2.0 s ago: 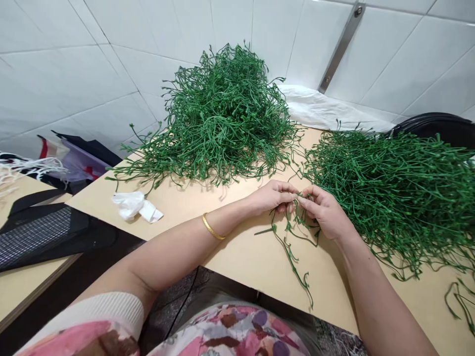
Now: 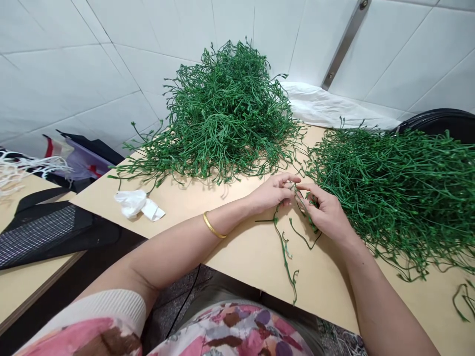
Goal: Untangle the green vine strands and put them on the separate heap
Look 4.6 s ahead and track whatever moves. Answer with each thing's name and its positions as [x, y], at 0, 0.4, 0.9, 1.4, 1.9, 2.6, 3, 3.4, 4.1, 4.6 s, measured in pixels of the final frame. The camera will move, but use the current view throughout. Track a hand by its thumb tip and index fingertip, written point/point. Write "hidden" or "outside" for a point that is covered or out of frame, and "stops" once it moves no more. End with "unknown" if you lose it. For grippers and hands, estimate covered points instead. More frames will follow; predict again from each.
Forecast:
tangled green vine strands: [292, 220] [291, 216] [291, 219] [288, 218] [288, 217] [287, 217] [292, 217] [295, 215] [299, 211] [297, 211]
left hand: [296, 196]/[303, 183] [304, 183]/[299, 189] [307, 199]/[293, 203] [303, 199]/[295, 199] [303, 205]/[295, 202] [303, 205]/[293, 204] [305, 204]/[292, 205] [303, 198]/[291, 197] [298, 192]/[289, 193] [294, 186]/[285, 188]
right hand: [300, 198]/[294, 190] [306, 203]/[302, 203] [303, 208]/[304, 213] [303, 201]/[302, 205] [304, 204]/[299, 200] [303, 201]/[297, 201] [309, 191]/[313, 202] [316, 188]/[315, 194] [323, 183]/[316, 188] [323, 189]/[315, 190]

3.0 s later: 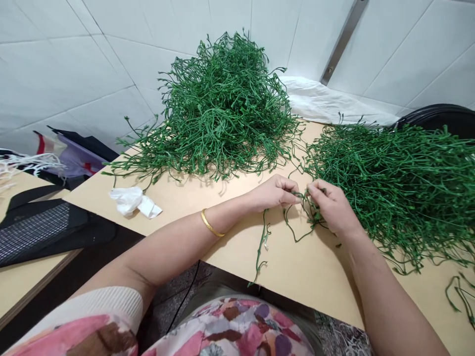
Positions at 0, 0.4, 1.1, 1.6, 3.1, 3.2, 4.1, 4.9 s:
tangled green vine strands: [291, 214] [294, 212] [298, 207] [296, 207] [295, 212] [293, 212] [296, 219] [294, 227]
left hand: [304, 201]/[291, 201] [302, 194]/[290, 193] [297, 188]/[288, 189] [293, 182]/[284, 185] [295, 180]/[295, 185] [297, 180]/[296, 187] [293, 187]/[291, 188] [295, 193]/[293, 195]
right hand: [308, 187]/[312, 198] [315, 185]/[314, 191] [322, 180]/[315, 185] [322, 185]/[314, 187] [315, 173]/[318, 171] [302, 183]/[304, 184] [297, 191]/[300, 194] [325, 173]/[325, 181]

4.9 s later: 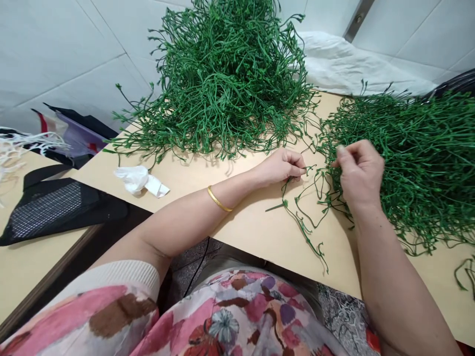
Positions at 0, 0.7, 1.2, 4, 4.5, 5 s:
tangled green vine strands: [303, 208] [295, 193] [308, 196] outside hidden hidden
left hand: [306, 172]/[304, 174] [302, 151]/[299, 149] [307, 158]/[303, 156] outside [272, 160]/[273, 162] [273, 167]/[276, 167]
right hand: [342, 150]/[340, 159] [304, 206]/[301, 190] [322, 175]/[322, 172] [306, 182]/[308, 179] [314, 177]/[308, 176] [271, 139]/[283, 128]

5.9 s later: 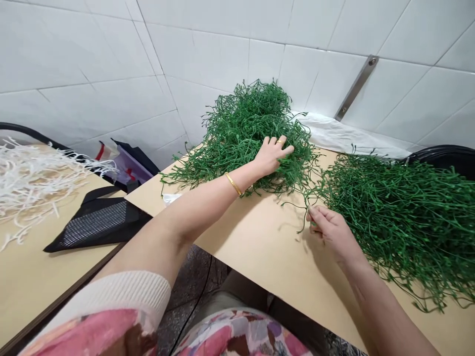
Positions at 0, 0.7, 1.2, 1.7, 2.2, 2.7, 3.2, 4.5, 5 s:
tangled green vine strands: [304, 201] [305, 218] [303, 234] [315, 251] [334, 209] [320, 241] [313, 234] [317, 212] [300, 216]
left hand: [278, 156]/[293, 146] [277, 165]/[292, 144] [277, 164]/[284, 144] [313, 235]/[314, 224] [295, 229]/[290, 238] [297, 208]/[292, 210] [304, 240]/[299, 243] [329, 224]/[319, 239] [307, 214]/[299, 222]
right hand: [307, 208]/[309, 224] [311, 236]/[320, 254] [318, 264]/[321, 278] [324, 266]/[324, 273] [357, 234]/[359, 240] [329, 250]/[327, 262] [341, 252]/[336, 253] [327, 213]/[325, 205] [311, 232]/[304, 207]

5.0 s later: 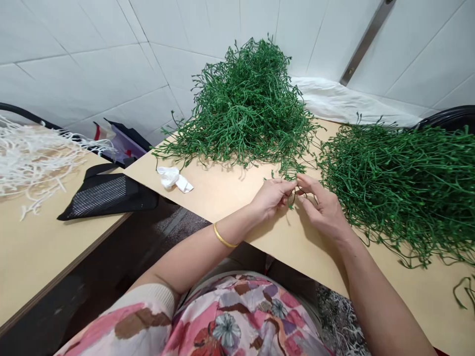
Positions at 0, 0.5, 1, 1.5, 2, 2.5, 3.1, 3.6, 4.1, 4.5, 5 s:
tangled green vine strands: [292, 185] [297, 184] [301, 187] [304, 190] [305, 190] [301, 186] [309, 199] [294, 193] [294, 188] stops
left hand: [299, 183]/[290, 190] [298, 180]/[299, 186] [304, 177]/[306, 183] [303, 189]/[306, 192] [298, 185]/[301, 192] [304, 187]/[307, 193] [313, 195]/[309, 203] [304, 195]/[303, 190] [297, 190]/[301, 183] [293, 190]/[296, 187] [299, 182]/[303, 187]
right hand: [302, 199]/[296, 175] [308, 193]/[302, 176] [308, 188]/[305, 181] [307, 186]/[306, 179] [313, 183]/[303, 180] [305, 182]/[297, 180] [313, 177]/[312, 194] [410, 160]/[422, 152] [305, 189]/[308, 196] [297, 190]/[296, 195] [312, 191]/[305, 191]

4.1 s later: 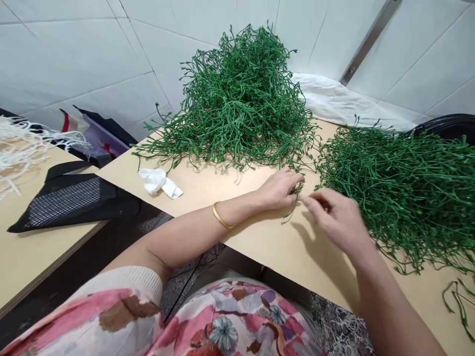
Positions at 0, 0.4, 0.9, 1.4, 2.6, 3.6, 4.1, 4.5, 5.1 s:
tangled green vine strands: [295, 194] [294, 195] [298, 196] [293, 199] [293, 202] [291, 209] [294, 216] [282, 194] [317, 186]
single green vine strand: hidden hidden hidden hidden hidden hidden [332, 228] [472, 210] hidden
left hand: [298, 196]/[301, 189] [294, 196]/[297, 193] [301, 189]/[304, 194] [291, 196]/[297, 191] [294, 198]/[303, 201] [307, 200]/[294, 204] [311, 216]/[322, 221] [295, 181]/[296, 187] [323, 170]/[313, 174]
right hand: [309, 197]/[311, 204] [299, 198]/[297, 202] [314, 198]/[306, 197] [312, 200]/[304, 190] [311, 198]/[311, 198] [308, 192]/[306, 201] [324, 199]/[323, 221] [449, 167]/[424, 196] [336, 176]/[327, 170]

